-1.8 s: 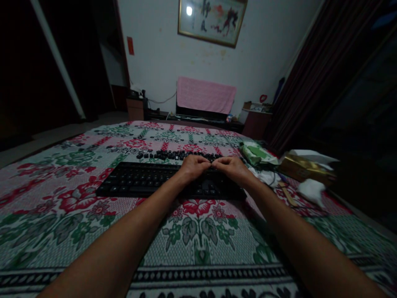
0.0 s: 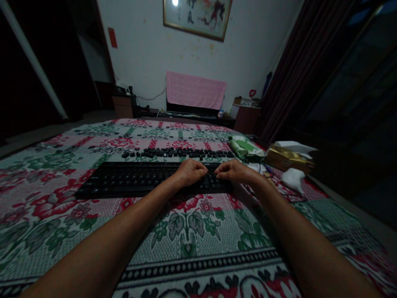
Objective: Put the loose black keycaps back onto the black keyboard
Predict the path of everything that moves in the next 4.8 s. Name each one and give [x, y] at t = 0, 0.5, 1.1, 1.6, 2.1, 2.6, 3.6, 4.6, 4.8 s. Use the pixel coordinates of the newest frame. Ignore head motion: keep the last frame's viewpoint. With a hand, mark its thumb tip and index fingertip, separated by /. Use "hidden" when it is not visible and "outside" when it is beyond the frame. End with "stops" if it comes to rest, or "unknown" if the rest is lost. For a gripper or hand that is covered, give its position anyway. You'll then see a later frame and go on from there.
black keycap: hidden hidden hidden hidden hidden hidden [201, 157] [201, 164] [203, 165]
left hand: [205, 172]/[207, 173] [208, 178]/[216, 175] [208, 178]/[216, 175] [208, 178]/[216, 175] [209, 179]/[217, 176] [192, 166]/[194, 164] [190, 168]/[191, 169] [202, 161]/[203, 167] [204, 162]/[205, 168]
right hand: [218, 177]/[216, 175] [218, 177]/[216, 176] [218, 177]/[215, 177] [219, 177]/[215, 178] [218, 177]/[214, 178] [217, 169]/[214, 169] [202, 157]/[202, 156] [206, 167]/[201, 164] [208, 167]/[202, 165]

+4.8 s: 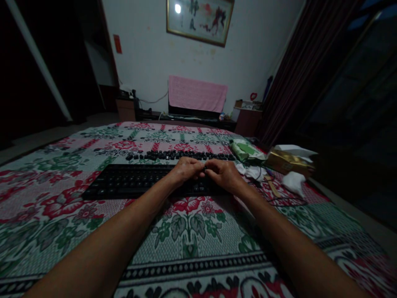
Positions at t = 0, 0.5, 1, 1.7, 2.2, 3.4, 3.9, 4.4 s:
black keycap: [204, 168] [224, 173] [221, 176] [221, 177] [220, 176] hidden hidden hidden
left hand: [205, 165]/[206, 170] [203, 172]/[205, 175] [202, 173]/[204, 175] [203, 174]/[206, 176] [203, 175]/[207, 177] [181, 167]/[184, 166] stops
right hand: [209, 170]/[204, 168] [227, 177]/[224, 176] [225, 180]/[221, 179] [225, 180]/[221, 178] [225, 179]/[221, 181] [225, 173]/[226, 173] [226, 171]/[226, 171] [217, 166]/[213, 164]

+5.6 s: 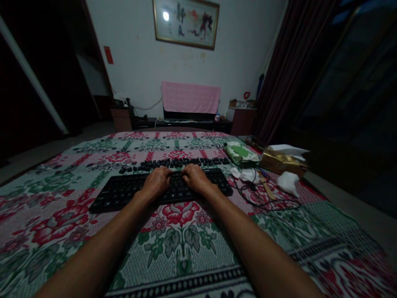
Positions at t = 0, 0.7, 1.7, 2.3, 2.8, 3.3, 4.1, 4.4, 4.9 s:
black keycap: hidden hidden hidden [225, 162] [223, 163] [221, 172] [225, 175] [222, 176] [221, 176]
left hand: [169, 176]/[173, 174] [175, 176]/[178, 176] [188, 175]/[189, 175] [192, 176]/[195, 177] [192, 176]/[195, 176] [209, 175]/[212, 175] [211, 178]/[211, 181] stops
right hand: [185, 177]/[183, 174] [185, 177]/[182, 175] [219, 167]/[215, 166] [227, 164]/[224, 161] [224, 162]/[225, 161] [221, 175]/[220, 173] [226, 174]/[226, 175] [223, 178]/[223, 176] [222, 180]/[221, 177]

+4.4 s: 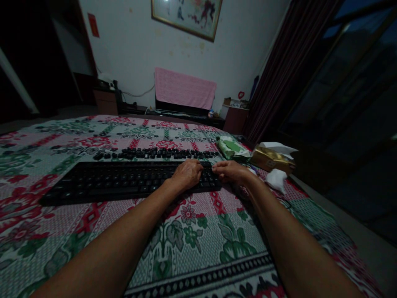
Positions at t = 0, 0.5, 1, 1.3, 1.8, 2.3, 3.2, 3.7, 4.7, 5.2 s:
black keycap: [212, 169] [211, 169] [213, 170] [208, 166] [207, 166] [206, 163] [208, 166] [214, 170] [214, 172] [213, 173]
left hand: [201, 171]/[201, 174] [201, 171]/[202, 173] [202, 170]/[203, 171] [205, 168]/[206, 171] [204, 165]/[203, 173] [204, 164]/[207, 166] [204, 164]/[205, 157] [200, 167]/[205, 166] [204, 174]/[213, 170] [204, 175]/[213, 170]
right hand: [213, 171]/[214, 169] [212, 174]/[211, 171] [217, 177]/[213, 175] [215, 172]/[209, 168] [213, 172]/[206, 168] [211, 170]/[205, 162] [214, 172]/[208, 167] [217, 176]/[212, 172] stops

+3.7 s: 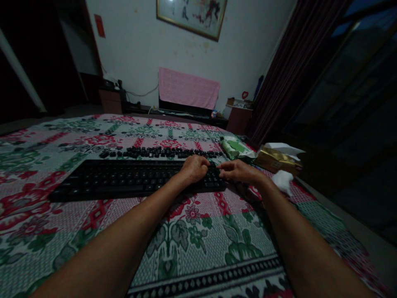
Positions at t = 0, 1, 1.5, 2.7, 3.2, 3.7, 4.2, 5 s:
black keycap: hidden hidden hidden hidden hidden hidden [215, 157] [207, 155]
left hand: [205, 166]/[209, 165] [208, 174]/[217, 170] [208, 175]/[217, 170] [210, 174]/[217, 171] [206, 172]/[214, 171] [198, 167]/[200, 167] [198, 168]/[201, 167] [206, 158]/[205, 154]
right hand: [222, 176]/[216, 172] [223, 175]/[215, 175] [223, 176]/[216, 175] [221, 176]/[214, 174] [220, 171]/[216, 170] [221, 159]/[218, 157] [216, 157]/[215, 154] [211, 155]/[209, 154]

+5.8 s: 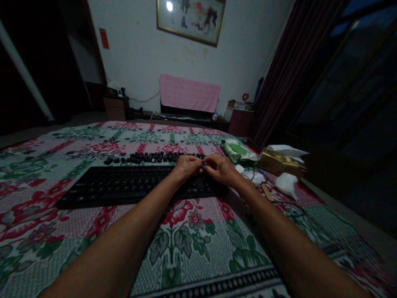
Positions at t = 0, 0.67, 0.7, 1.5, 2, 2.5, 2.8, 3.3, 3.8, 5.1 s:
black keycap: [203, 164] [214, 170] [214, 170] [212, 172] [213, 173] [214, 173] [214, 173] [212, 173] [213, 174] hidden
left hand: [202, 164]/[203, 164] [210, 170]/[211, 169] [210, 170]/[211, 170] [211, 174]/[211, 174] [214, 174]/[211, 174] [212, 174]/[211, 174] [212, 172]/[211, 174] [212, 171]/[207, 173] [211, 171]/[209, 173] [196, 166]/[195, 168]
right hand: [207, 167]/[203, 163] [218, 173]/[213, 171] [219, 174]/[214, 171] [216, 175]/[214, 175] [216, 176]/[215, 174] [216, 174]/[214, 175] [216, 173]/[215, 176] [215, 172]/[214, 176] [215, 174]/[214, 176] [213, 161]/[213, 159]

